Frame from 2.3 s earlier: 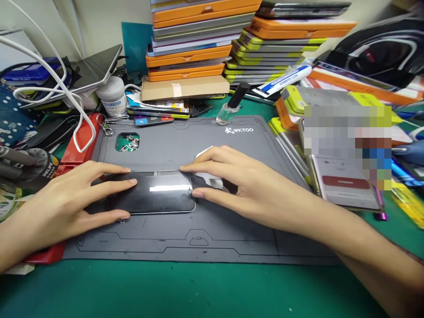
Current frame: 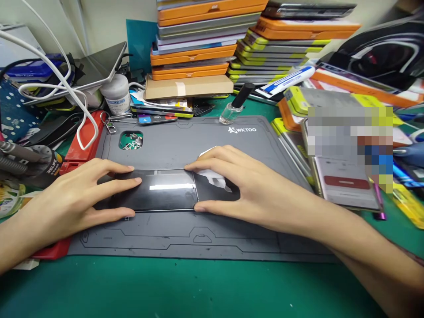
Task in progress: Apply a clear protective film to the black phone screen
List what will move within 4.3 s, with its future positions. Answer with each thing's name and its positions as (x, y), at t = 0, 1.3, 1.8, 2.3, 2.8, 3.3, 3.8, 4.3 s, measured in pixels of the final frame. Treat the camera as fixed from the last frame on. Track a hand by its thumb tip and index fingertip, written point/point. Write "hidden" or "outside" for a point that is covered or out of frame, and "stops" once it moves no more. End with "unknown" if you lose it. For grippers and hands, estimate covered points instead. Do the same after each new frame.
left hand: (129, 211)/(142, 184) (128, 211)/(143, 183) (130, 218)/(142, 182) (130, 213)/(142, 182) (129, 211)/(140, 181) (130, 213)/(141, 182) (129, 212)/(141, 182) (131, 218)/(139, 172)
right hand: (195, 205)/(187, 173) (196, 217)/(191, 184) (199, 218)/(192, 195) (201, 226)/(194, 206) (202, 232)/(195, 215) (200, 223)/(187, 202) (200, 229)/(184, 207) (194, 243)/(172, 210)

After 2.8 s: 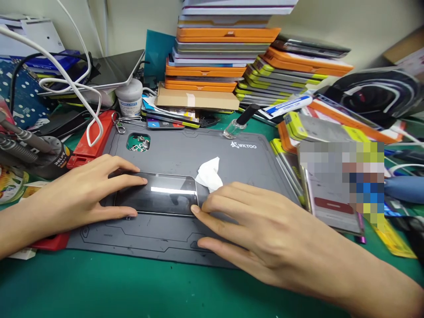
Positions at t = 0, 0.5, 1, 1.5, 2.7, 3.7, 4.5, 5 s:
black smartphone: (157, 194) (157, 194) (157, 194) (156, 194) (155, 196) (148, 198) (137, 205) (125, 204)
white cleaning wipe: (210, 175) (210, 175) (210, 175) (210, 175) (190, 183) (167, 190) (127, 188) (109, 189)
left hand: (132, 209)/(146, 181) (133, 210)/(146, 182) (132, 210)/(146, 182) (134, 215)/(146, 172) (133, 215)/(144, 167) (137, 216)/(141, 164) (124, 181)/(133, 157) (104, 158)/(123, 150)
right hand: (203, 236)/(196, 219) (202, 227)/(190, 206) (201, 232)/(187, 211) (193, 246)/(176, 212) (199, 192)/(193, 190) (181, 203)/(166, 195) (138, 199)/(131, 198) (120, 200)/(112, 197)

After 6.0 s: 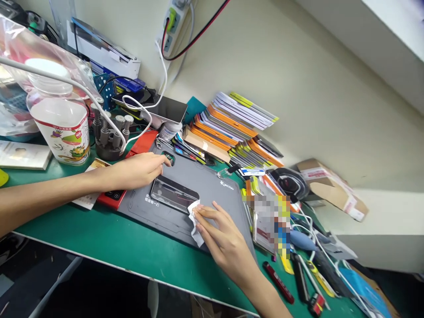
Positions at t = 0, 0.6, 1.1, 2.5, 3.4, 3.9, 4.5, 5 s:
black smartphone: (175, 195) (176, 189) (173, 192) (190, 203) (174, 195) (176, 189) (179, 187) (182, 175)
white cleaning wipe: (196, 221) (162, 200) (164, 209) (157, 181) (201, 224) (242, 200) (225, 209) (225, 209)
left hand: (161, 166)/(168, 167) (156, 165)/(166, 166) (155, 166)/(166, 167) (167, 160)/(167, 165) (162, 202)/(174, 178) (160, 199)/(177, 172) (166, 192)/(177, 166) (172, 166)/(169, 162)
right hand: (202, 227)/(189, 213) (162, 207)/(152, 198) (166, 205)/(156, 196) (143, 193)/(147, 182) (204, 221)/(195, 211) (234, 189)/(221, 194) (225, 184)/(211, 180) (211, 181)/(199, 181)

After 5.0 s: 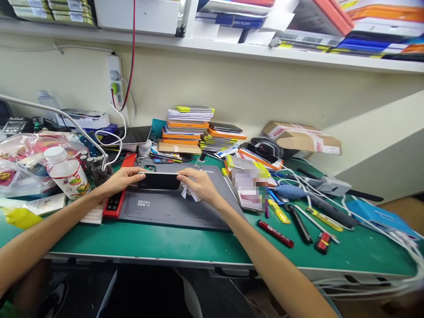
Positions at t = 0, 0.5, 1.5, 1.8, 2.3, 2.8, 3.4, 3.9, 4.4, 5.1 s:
left hand: (147, 177)/(150, 175) (149, 184)/(151, 177) (146, 185)/(154, 169) (150, 190)/(155, 173) (151, 192)/(158, 171) (148, 191)/(156, 172) (151, 191)/(152, 179) (148, 181)/(154, 177) (151, 185)/(153, 178) (153, 195)/(156, 171)
right hand: (177, 177)/(175, 180) (180, 178)/(177, 182) (179, 179)/(174, 179) (180, 180)/(173, 178) (181, 180)/(173, 178) (181, 180)/(174, 178) (181, 181)/(174, 179) (181, 181)/(174, 178) (182, 181)/(174, 177) (188, 181)/(184, 177)

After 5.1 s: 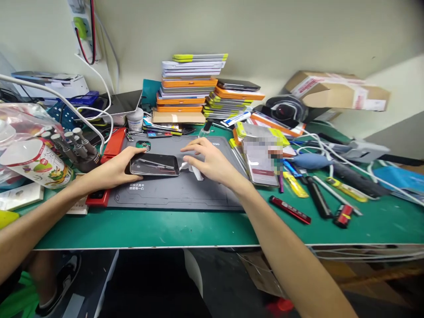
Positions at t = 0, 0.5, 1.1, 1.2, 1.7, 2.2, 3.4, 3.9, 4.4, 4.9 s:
black smartphone: (154, 165) (154, 167) (150, 172) stops
white cleaning wipe: (193, 170) (182, 170) (179, 173) (177, 169) (177, 171) (175, 169) (166, 167) (159, 172) (140, 166) (131, 165)
left hand: (144, 177)/(146, 148) (147, 179)/(149, 155) (148, 180)/(151, 161) (148, 180)/(150, 161) (148, 180)/(149, 159) (148, 180)/(145, 155) (147, 181)/(144, 157) (148, 180)/(145, 156) (126, 152)/(134, 139) (122, 156)/(132, 136)
right hand: (185, 157)/(181, 152) (183, 167)/(183, 171) (183, 180)/(178, 178) (182, 181)/(178, 178) (176, 183)/(172, 176) (174, 181)/(173, 177) (161, 194)/(164, 165) (154, 198)/(160, 169) (137, 193)/(140, 167) (127, 187)/(132, 165)

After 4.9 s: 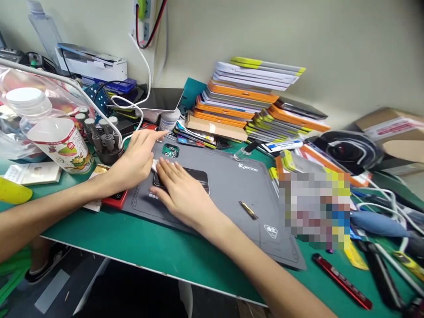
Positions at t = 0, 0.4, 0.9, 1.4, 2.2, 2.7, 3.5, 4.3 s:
black smartphone: (184, 180) (184, 180) (176, 183) (180, 179) (177, 178) (187, 175) stops
white cleaning wipe: (155, 165) (148, 181) (205, 183) (214, 186) (228, 167) stops
left hand: (149, 153)/(166, 134) (146, 156)/(162, 135) (150, 163)/(172, 161) (160, 168)/(177, 161) (156, 171)/(172, 169) (165, 175)/(172, 173) (169, 185)/(169, 173) (169, 187)/(168, 173)
right hand: (147, 190)/(155, 165) (153, 206)/(154, 180) (208, 173)/(207, 178) (212, 176)/(197, 168) (205, 189)/(196, 180) (216, 191)/(205, 184) stops

